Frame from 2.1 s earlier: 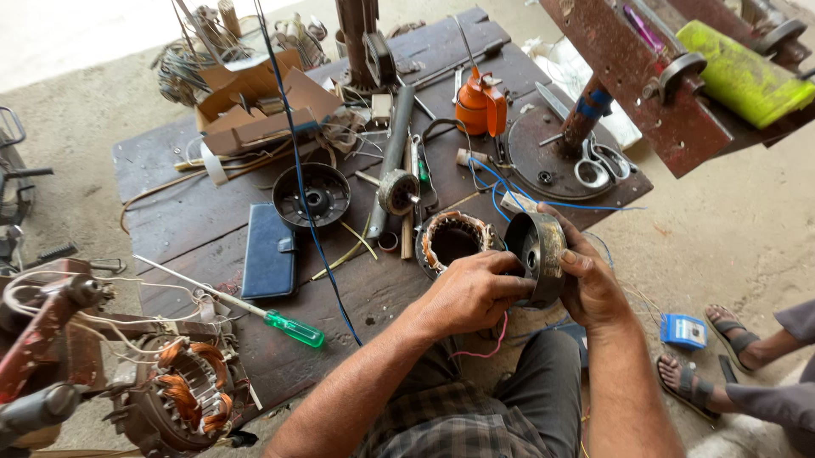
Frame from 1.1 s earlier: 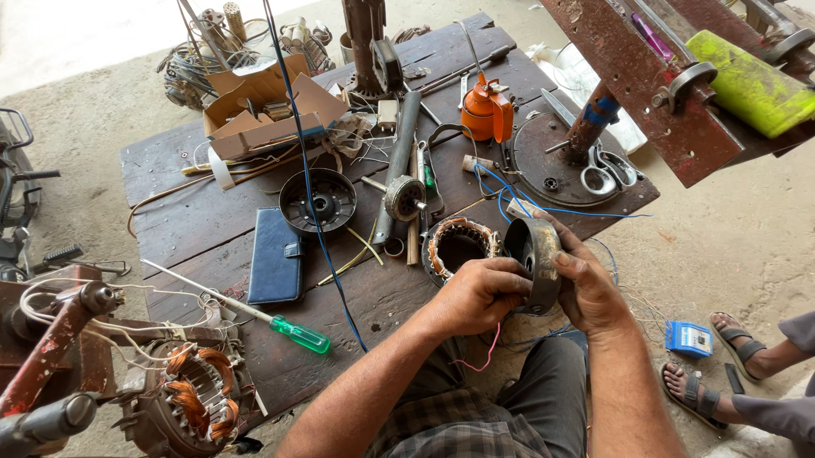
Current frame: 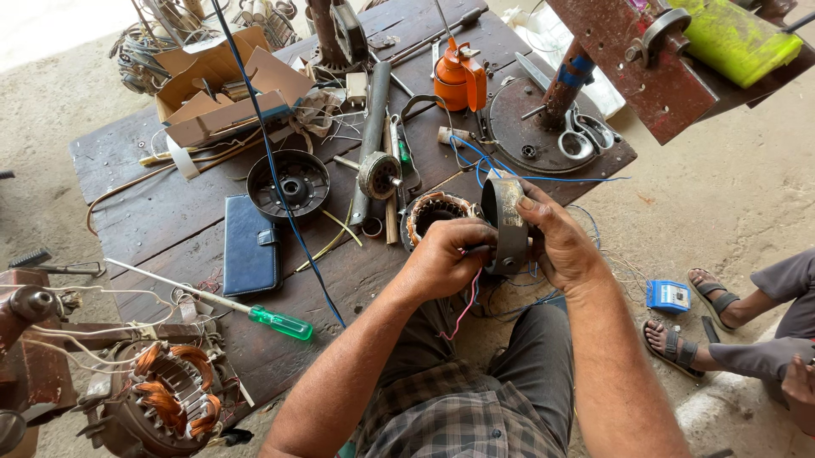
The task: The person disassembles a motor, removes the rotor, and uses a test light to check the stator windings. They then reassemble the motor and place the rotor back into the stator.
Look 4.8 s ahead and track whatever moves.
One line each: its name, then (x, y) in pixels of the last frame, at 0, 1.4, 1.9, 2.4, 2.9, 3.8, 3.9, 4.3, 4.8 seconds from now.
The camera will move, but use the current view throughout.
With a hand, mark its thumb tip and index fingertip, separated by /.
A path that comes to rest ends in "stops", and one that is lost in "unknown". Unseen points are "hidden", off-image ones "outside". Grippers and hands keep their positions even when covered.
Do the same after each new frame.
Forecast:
grey metal motor end cover: (507, 225) (509, 224) (508, 223) (509, 219) (505, 222) (500, 227) (500, 228) (484, 231) (467, 228)
left hand: (488, 253)/(499, 242) (493, 253)/(504, 240) (492, 251)/(502, 238) (496, 248)/(507, 233) (496, 257)/(508, 239) (490, 262)/(492, 256) (488, 263)/(494, 246) (475, 294)/(457, 234) (445, 300)/(439, 293)
right hand: (525, 200)/(503, 182) (531, 197)/(501, 181) (529, 196)/(503, 179) (532, 189)/(499, 176) (529, 194)/(502, 177) (519, 202)/(500, 180) (516, 202)/(497, 181) (487, 220)/(495, 180) (445, 230)/(490, 173)

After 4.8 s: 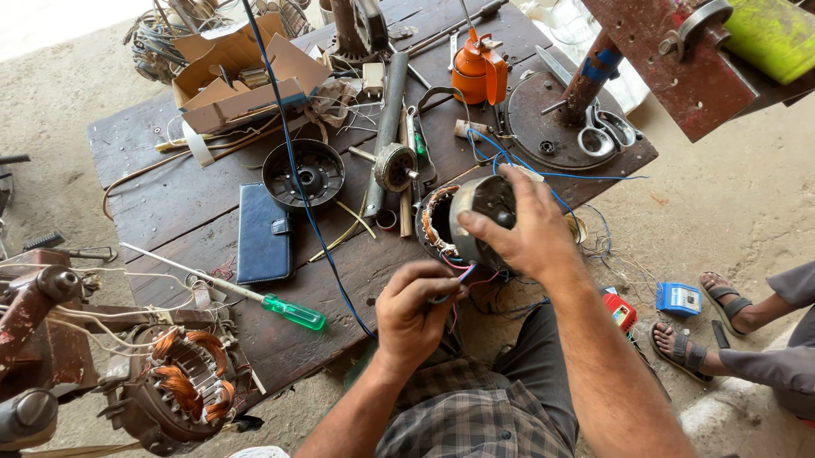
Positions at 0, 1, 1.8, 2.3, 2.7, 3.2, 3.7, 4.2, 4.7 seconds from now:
grey metal motor end cover: (485, 219) (478, 232) (488, 226) (504, 234) (503, 229) (503, 229) (498, 225) (480, 223) (463, 222)
left hand: (462, 289)/(457, 282) (436, 313)/(427, 285) (454, 286)/(444, 257) (510, 288)/(504, 185) (505, 280)/(486, 177) (511, 273)/(483, 188) (507, 269)/(477, 184) (495, 284)/(432, 199) (450, 300)/(451, 288)
right hand: (465, 219)/(511, 164) (478, 290)/(494, 191) (486, 279)/(505, 190) (520, 268)/(523, 216) (536, 257)/(531, 244) (551, 245)/(554, 233) (549, 250)/(553, 213) (479, 283)/(474, 188) (467, 275)/(458, 184)

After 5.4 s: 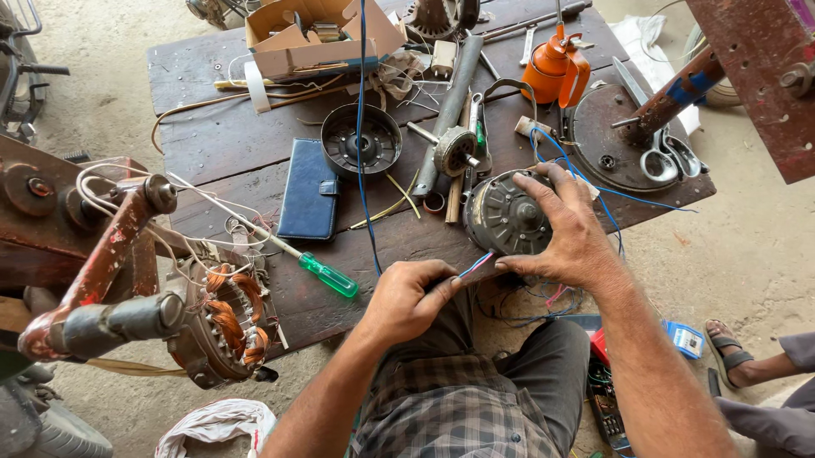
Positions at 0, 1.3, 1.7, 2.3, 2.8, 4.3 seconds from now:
grey metal motor end cover: (514, 215) (540, 211) (547, 206) (542, 207) (539, 206) (533, 202)
left hand: (457, 283)/(455, 278) (537, 274)/(535, 174) (550, 259)/(551, 161) (547, 253)/(541, 165) (546, 253)/(540, 168) (547, 249)/(526, 170)
right hand: (502, 272)/(516, 179) (565, 230)/(569, 193) (596, 230)/(596, 223) (577, 243)/(593, 219) (583, 226)/(589, 217) (576, 224)/(576, 210)

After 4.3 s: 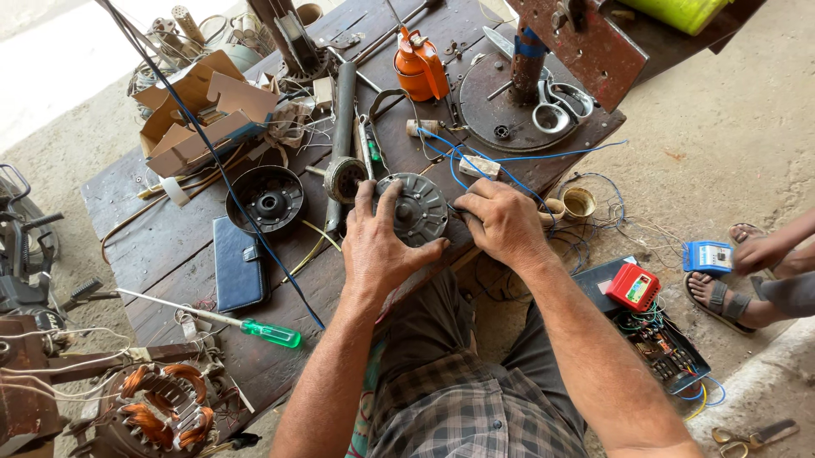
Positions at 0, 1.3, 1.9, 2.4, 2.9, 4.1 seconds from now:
grey metal motor end cover: (413, 211) (391, 216) (389, 216) (397, 228) (391, 273) (362, 279)
copper-wound stator with lead wires: hidden hidden hidden hidden (410, 268) (395, 305)
left hand: (443, 250)/(395, 184) (402, 289)/(392, 283) (384, 285)/(380, 275) (373, 265)/(371, 235) (335, 301)/(389, 237) (318, 291)/(404, 243)
right hand: (465, 216)/(458, 203) (415, 265)/(372, 188) (408, 266)/(384, 178) (410, 220)/(426, 194) (419, 312)/(410, 267) (350, 375)/(361, 276)

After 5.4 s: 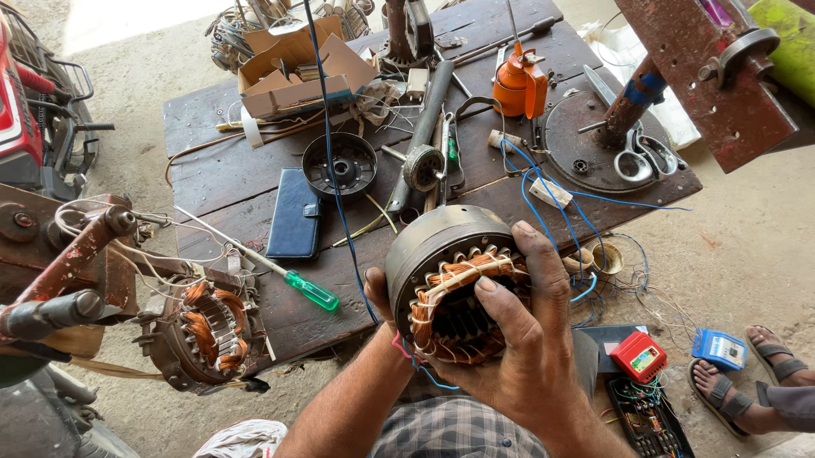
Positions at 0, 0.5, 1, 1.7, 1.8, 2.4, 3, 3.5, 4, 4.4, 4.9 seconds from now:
grey metal motor end cover: (443, 261) (446, 260) (464, 261) (496, 271) (493, 268) (504, 257) (491, 254) (475, 254) (452, 243) (428, 253) (442, 248)
copper-wound stator with lead wires: (467, 305) (471, 304) (506, 286) (525, 281) (522, 275) (522, 232) (507, 228) (494, 235) (464, 238) (434, 252) (447, 248)
left hand: (363, 273)/(469, 246) (379, 274)/(489, 248) (407, 281)/(479, 241) (450, 276)/(483, 244) (455, 265)/(480, 239) (467, 237)/(495, 246) (459, 246)/(478, 244) (449, 251)/(466, 242) (430, 272)/(432, 253) (398, 272)/(385, 240) (374, 234)/(341, 195)
right hand: (421, 343)/(488, 283) (419, 346)/(502, 282) (449, 341)/(541, 245) (479, 345)/(546, 238) (485, 340)/(539, 233) (508, 258)/(522, 203) (493, 248)/(503, 205) (472, 267)/(480, 201) (441, 289)/(461, 189) (422, 308)/(429, 205) (603, 265)/(620, 264)

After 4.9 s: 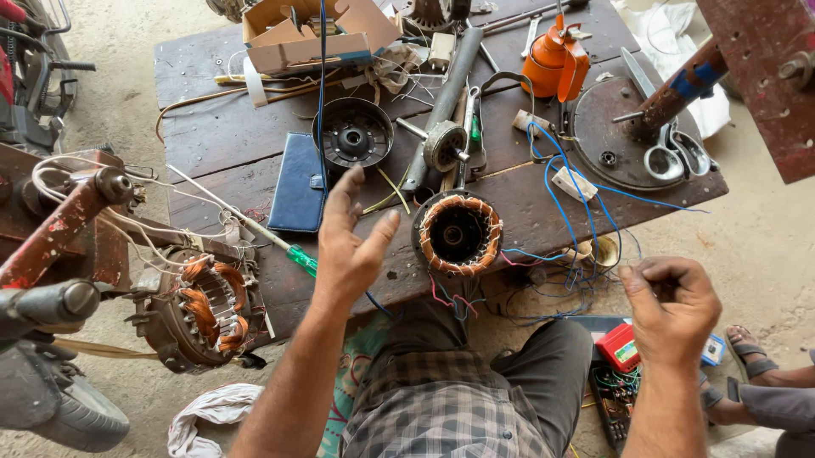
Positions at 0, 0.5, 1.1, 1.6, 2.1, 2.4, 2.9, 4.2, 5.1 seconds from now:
grey metal motor end cover: (452, 234) (452, 234) (452, 234) (452, 234) (452, 234) (452, 234) (452, 234) (451, 244) (389, 235)
copper-wound stator with lead wires: (460, 234) (460, 234) (460, 234) (460, 234) (460, 234) (460, 234) (460, 234) (460, 247) (389, 232)
small red tin can: hidden hidden hidden hidden hidden hidden (457, 344) (579, 260) (497, 228)
left hand: (394, 216)/(361, 170) (373, 336)/(389, 337) (336, 305)/(327, 300) (363, 305)/(352, 299) (364, 338)/(347, 326) (367, 379)/(349, 356) (425, 361)/(460, 293) (481, 300)/(443, 208) (440, 292)/(410, 237)
right hand: (626, 270)/(644, 272) (600, 299)/(612, 299) (655, 397)/(663, 396) unknown

